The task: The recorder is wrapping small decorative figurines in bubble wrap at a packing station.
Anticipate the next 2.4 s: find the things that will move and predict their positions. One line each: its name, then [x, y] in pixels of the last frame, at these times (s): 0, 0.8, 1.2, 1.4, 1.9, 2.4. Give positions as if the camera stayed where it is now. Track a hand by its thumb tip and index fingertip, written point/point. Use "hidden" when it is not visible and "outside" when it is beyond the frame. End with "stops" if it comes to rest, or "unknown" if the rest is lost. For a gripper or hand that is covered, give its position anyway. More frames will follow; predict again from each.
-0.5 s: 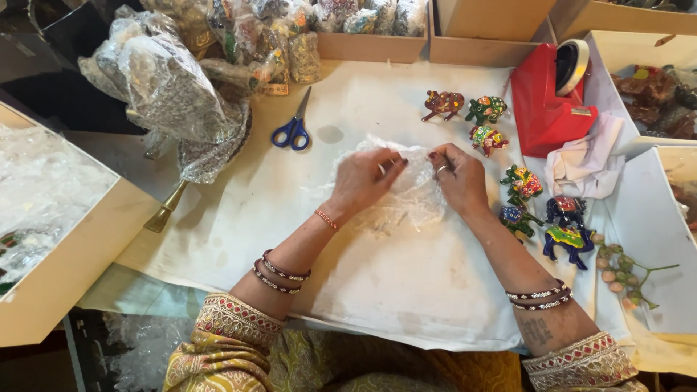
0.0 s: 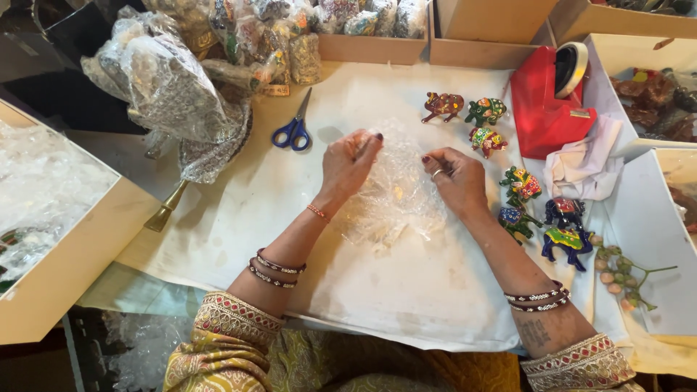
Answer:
clear bubble wrap sheet: [396, 192] [396, 193] [396, 190] [395, 189] [403, 205] [417, 191]
left hand: [383, 137]/[379, 150] [386, 140]/[378, 152] [381, 139]/[376, 147] [384, 143]/[377, 145] [410, 175]/[412, 171] [420, 181]/[416, 148]
right hand: [425, 159]/[426, 161] [430, 153]/[427, 160] [433, 151]/[431, 159] [433, 151]/[431, 158] [431, 157]/[431, 156] [449, 160]/[446, 146]

